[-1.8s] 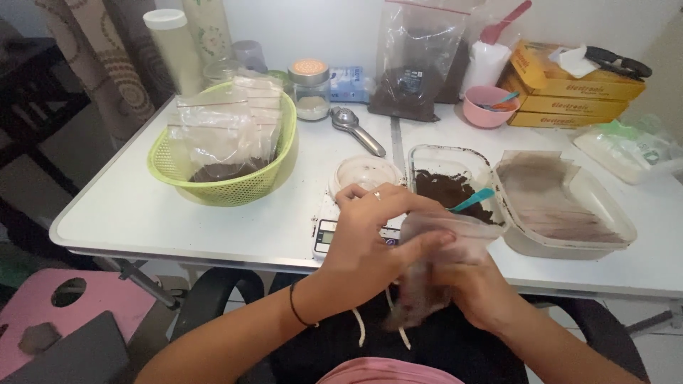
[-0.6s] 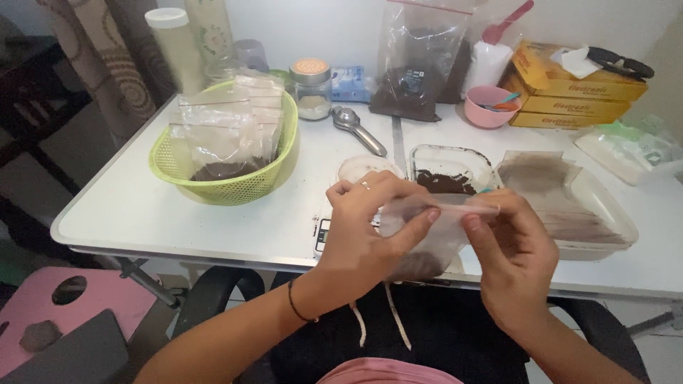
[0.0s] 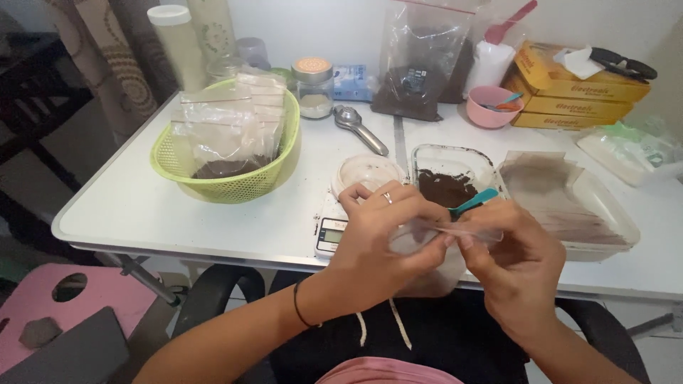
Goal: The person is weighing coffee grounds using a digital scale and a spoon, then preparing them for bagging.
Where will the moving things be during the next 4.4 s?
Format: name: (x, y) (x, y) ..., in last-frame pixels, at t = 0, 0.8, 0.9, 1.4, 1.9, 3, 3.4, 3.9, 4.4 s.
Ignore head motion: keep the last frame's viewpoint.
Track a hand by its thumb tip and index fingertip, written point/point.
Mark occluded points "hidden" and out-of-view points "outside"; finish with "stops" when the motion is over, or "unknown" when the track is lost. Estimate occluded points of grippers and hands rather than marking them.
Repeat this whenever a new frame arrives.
small zip bag of coffee grounds: (440, 256) (446, 265) (447, 264) (454, 268) (445, 262) (417, 241) (411, 252) (459, 275) (424, 282)
left hand: (446, 237)/(446, 229) (465, 256)/(456, 235) (467, 256)/(459, 234) (477, 274)/(465, 262) (412, 239)/(423, 257) (412, 190)/(412, 154) (419, 192)/(420, 156) (458, 241)/(467, 222) (438, 225)/(450, 233)
right hand: (461, 230)/(459, 228) (425, 246)/(432, 243) (426, 245)/(430, 240) (441, 247)/(438, 248) (440, 261)/(446, 269) (543, 190)/(558, 189) (458, 278)/(455, 233) (485, 230)/(472, 227) (473, 243)/(460, 242)

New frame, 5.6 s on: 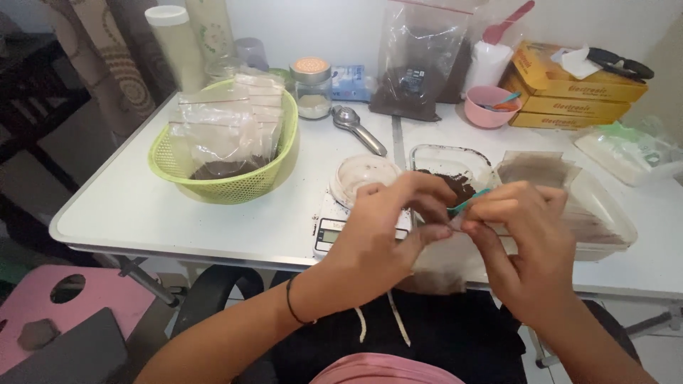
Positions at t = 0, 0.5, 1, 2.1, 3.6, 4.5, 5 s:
small zip bag of coffee grounds: (440, 256) (439, 246) (452, 240) (480, 240) (422, 90) (256, 142) (256, 142)
left hand: (448, 230)/(447, 200) (446, 228)/(444, 190) (437, 218)/(433, 187) (461, 298)/(470, 205) (392, 130)/(387, 106) (422, 181)/(436, 130) (323, 196)/(316, 172)
right hand: (472, 217)/(470, 227) (457, 229)/(474, 193) (462, 224)/(477, 194) (537, 199)/(546, 209) (395, 147)/(397, 129) (502, 59)/(422, 89) (466, 196)/(459, 196)

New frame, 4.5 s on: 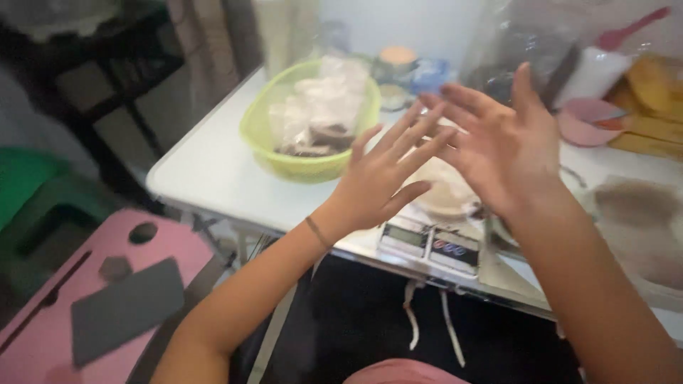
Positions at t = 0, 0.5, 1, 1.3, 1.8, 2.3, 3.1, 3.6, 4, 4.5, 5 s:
teal plastic spoon: hidden (467, 212) (497, 196) (494, 197) (504, 177) (435, 161) (495, 176) (484, 193) (500, 179) (439, 155) (400, 177)
left hand: (435, 185)/(451, 134) (334, 196)/(328, 171) (330, 192)/(335, 184) (319, 191)/(329, 187) (318, 195)/(330, 194) (319, 192)/(331, 192) stops
right hand: (525, 67)/(440, 93) (478, 202)/(472, 202) (517, 179)/(505, 188) (514, 182)/(500, 189) (535, 168)/(523, 168) (468, 151)/(455, 149) (528, 154)/(516, 159) (498, 180)/(488, 181) (524, 170)/(515, 168) (473, 144)/(463, 144) (421, 164)/(415, 164)

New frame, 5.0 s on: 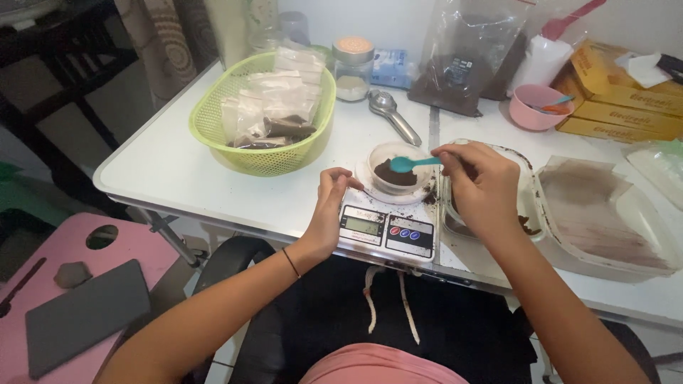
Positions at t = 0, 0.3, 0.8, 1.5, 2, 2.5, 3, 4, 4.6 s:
teal plastic spoon: (418, 162) (418, 163) (463, 155) (482, 200) (480, 188) (481, 188) (485, 210) (526, 188) (499, 162)
left hand: (337, 174)/(351, 175) (338, 174)/(351, 174) (342, 176)/(351, 180) (346, 179)/(348, 178) (350, 180)/(347, 176) stops
right hand: (441, 150)/(435, 149) (446, 152)/(437, 152) (493, 147)/(486, 148) (514, 189)/(504, 193) (528, 182)/(509, 184) (528, 180)/(509, 181) (527, 201)/(508, 210) (555, 178)/(541, 175) (535, 157)/(527, 158)

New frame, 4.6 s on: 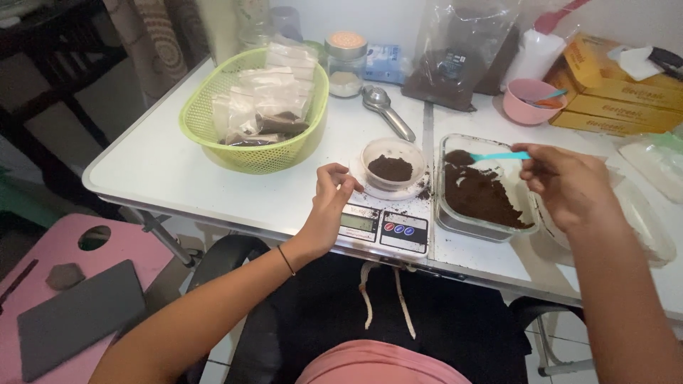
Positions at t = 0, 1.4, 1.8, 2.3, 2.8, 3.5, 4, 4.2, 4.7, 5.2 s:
teal plastic spoon: (492, 157) (412, 155) (393, 163) (487, 147) (476, 173) (499, 159) (437, 140) (421, 145) (413, 144) (424, 142)
right hand: (528, 151)/(520, 152) (435, 143)/(430, 145) (421, 163)/(412, 163) (517, 142)/(509, 136) (498, 158)/(491, 159) (533, 152)/(523, 151) (473, 131)/(464, 130) (451, 135)/(441, 136) (444, 134)/(432, 133) (460, 133)/(449, 134)

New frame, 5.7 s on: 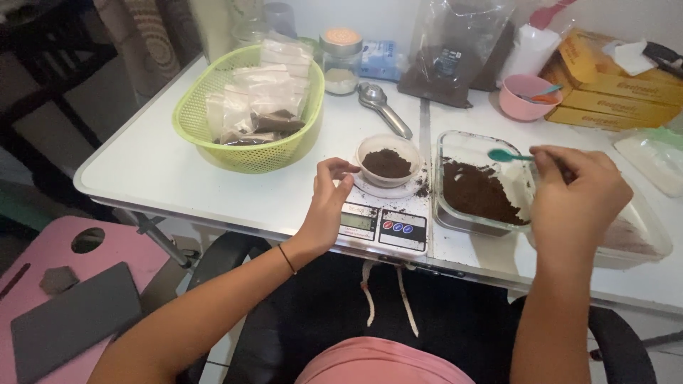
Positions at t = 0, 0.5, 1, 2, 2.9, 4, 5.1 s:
teal plastic spoon: (515, 157) (411, 162) (481, 156) (422, 161) (426, 155) (502, 154) (403, 163)
left hand: (348, 175)/(348, 166) (350, 177)/(350, 169) (350, 177)/(348, 171) (350, 171)/(347, 167) (347, 173)/(349, 170) (386, 190)/(351, 147) (405, 197)/(371, 128)
right hand: (540, 157)/(537, 145) (436, 156)/(429, 152) (520, 153)/(516, 147) (450, 158)/(446, 154) (451, 153)/(451, 148) (528, 158)/(532, 149) (430, 166)/(428, 160)

